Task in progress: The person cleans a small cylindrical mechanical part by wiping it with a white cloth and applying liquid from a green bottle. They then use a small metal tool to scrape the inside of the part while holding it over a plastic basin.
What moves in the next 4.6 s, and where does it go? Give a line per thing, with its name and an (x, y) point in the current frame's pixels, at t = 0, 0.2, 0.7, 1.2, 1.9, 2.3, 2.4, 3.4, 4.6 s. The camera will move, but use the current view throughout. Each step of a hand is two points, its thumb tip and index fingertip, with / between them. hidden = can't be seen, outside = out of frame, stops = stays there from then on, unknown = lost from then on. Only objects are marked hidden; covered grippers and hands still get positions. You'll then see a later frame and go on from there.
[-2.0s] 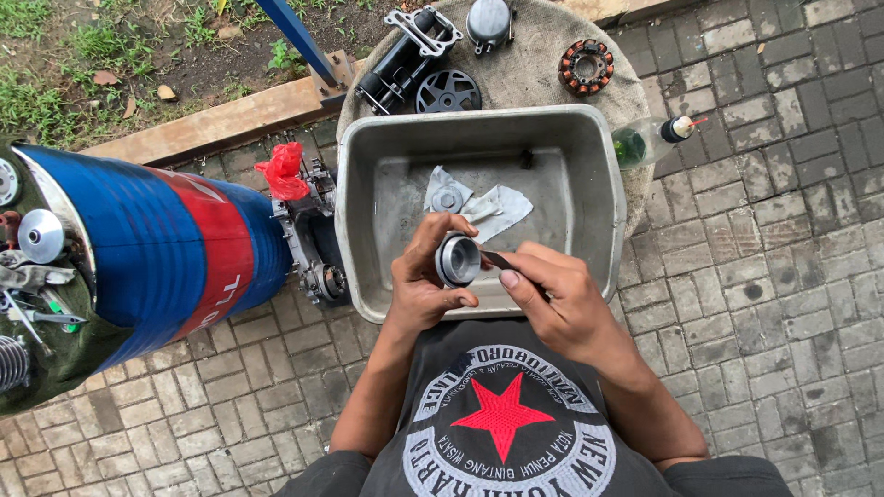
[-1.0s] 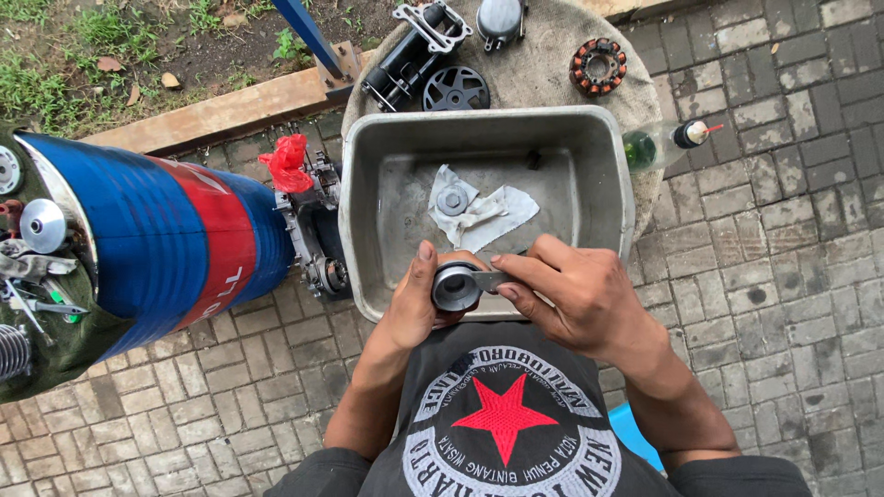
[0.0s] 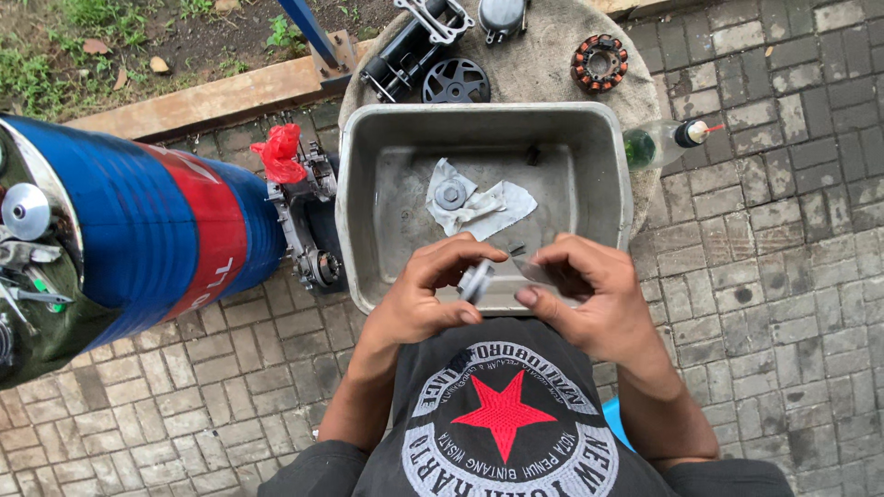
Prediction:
round silver metal cap: (475, 282) (486, 284) (508, 260) (487, 274) (473, 275) (474, 274) (475, 275) (476, 263) (477, 257)
flat dark metal scraper blade: (540, 276) (538, 281) (534, 292) (530, 304) (530, 280) (531, 279) (531, 279) (530, 286) (527, 276)
left hand: (483, 325)/(501, 254) (502, 326)/(506, 246) (495, 292)/(494, 225) (491, 309)/(492, 233) (480, 303)/(492, 246) (476, 302)/(495, 252) (476, 304)/(495, 253) (483, 289)/(489, 252) (481, 271)/(491, 252)
right hand: (516, 293)/(527, 272) (505, 311)/(510, 296) (502, 293)/(519, 286) (498, 316)/(506, 277) (528, 282)/(506, 255) (531, 284)/(509, 255) (532, 286)/(510, 257) (526, 291)/(507, 263) (532, 283)/(516, 257)

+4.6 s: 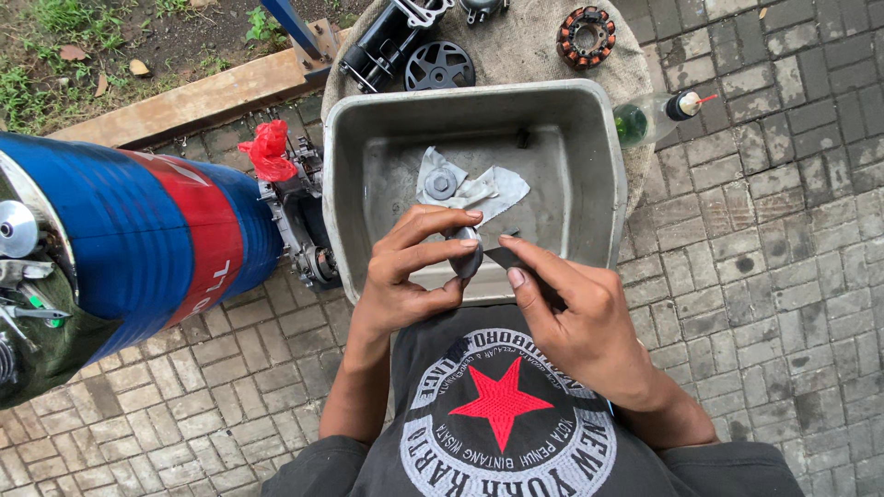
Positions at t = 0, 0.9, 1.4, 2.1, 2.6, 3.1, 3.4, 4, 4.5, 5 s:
round silver metal cap: (466, 253) (466, 243) (458, 235) (466, 271) (459, 312) (459, 315) (455, 318) (445, 320) stops
flat dark metal scraper blade: (518, 268) (505, 263) (500, 271) (509, 267) (505, 305) (520, 299) (518, 299) (502, 303) stops
left hand: (472, 266)/(479, 246) (475, 252)/(475, 240) (469, 248)/(455, 232) (469, 286)/(468, 269) (443, 349)/(459, 312) (443, 353)/(459, 318) (437, 351)/(454, 319) (424, 356)/(443, 318) (417, 355)/(436, 318) (418, 351)/(439, 316)
right hand: (523, 275)/(505, 250) (505, 272)/(494, 240) (500, 279)/(492, 248) (521, 271)/(498, 256) (533, 319)/(514, 315) (532, 320)/(514, 317) (536, 313)/(517, 316) (526, 316)/(513, 317) (515, 328)/(499, 327) (513, 330)/(499, 325)

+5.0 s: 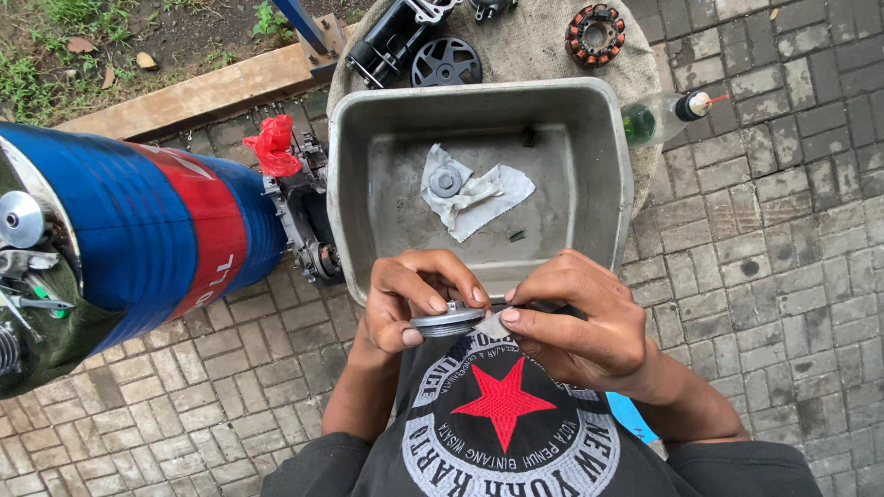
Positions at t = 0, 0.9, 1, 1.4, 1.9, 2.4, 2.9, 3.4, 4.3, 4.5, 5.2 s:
round silver metal cap: (446, 320) (448, 315) (451, 314) (453, 307) (458, 308) (468, 306) stops
flat dark metal scraper blade: (503, 305) (505, 300) (506, 301) (510, 298) (506, 294) (497, 292) (520, 294) (503, 296) stops
left hand: (420, 347)/(441, 312) (420, 339)/(454, 307) (421, 336)/(462, 305) (430, 326)/(470, 297) (442, 324)/(474, 297) (466, 323)/(486, 296) (458, 320)/(481, 292) (447, 324)/(482, 291) (449, 329)/(482, 290) stops
right hand: (516, 327)/(501, 322) (529, 318)/(512, 326) (534, 317)/(513, 325) (540, 318)/(512, 320) (522, 302)/(509, 319) (511, 304)/(507, 317) (516, 303)/(505, 310) (520, 303)/(520, 313) (522, 297)/(517, 310) stops

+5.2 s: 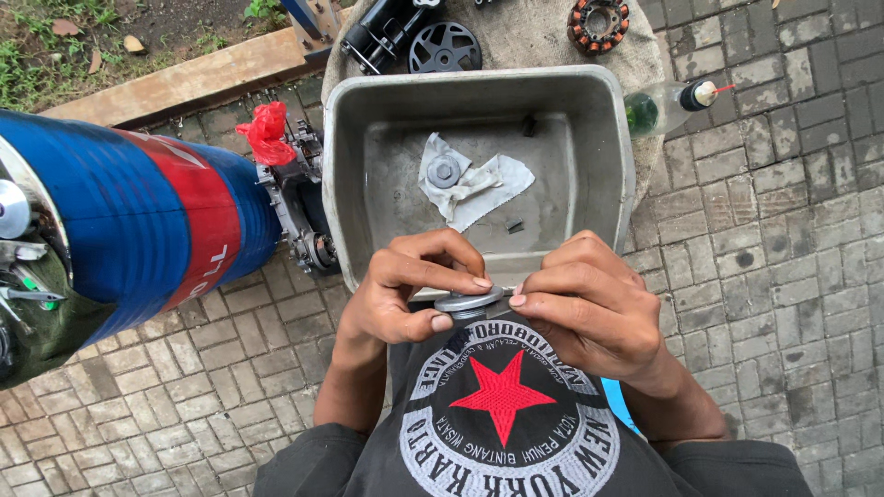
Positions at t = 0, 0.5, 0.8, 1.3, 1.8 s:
left hand: (453, 327)/(485, 290) (447, 329)/(482, 290) (436, 328)/(475, 290) (448, 331)/(483, 293) (432, 332)/(471, 291)

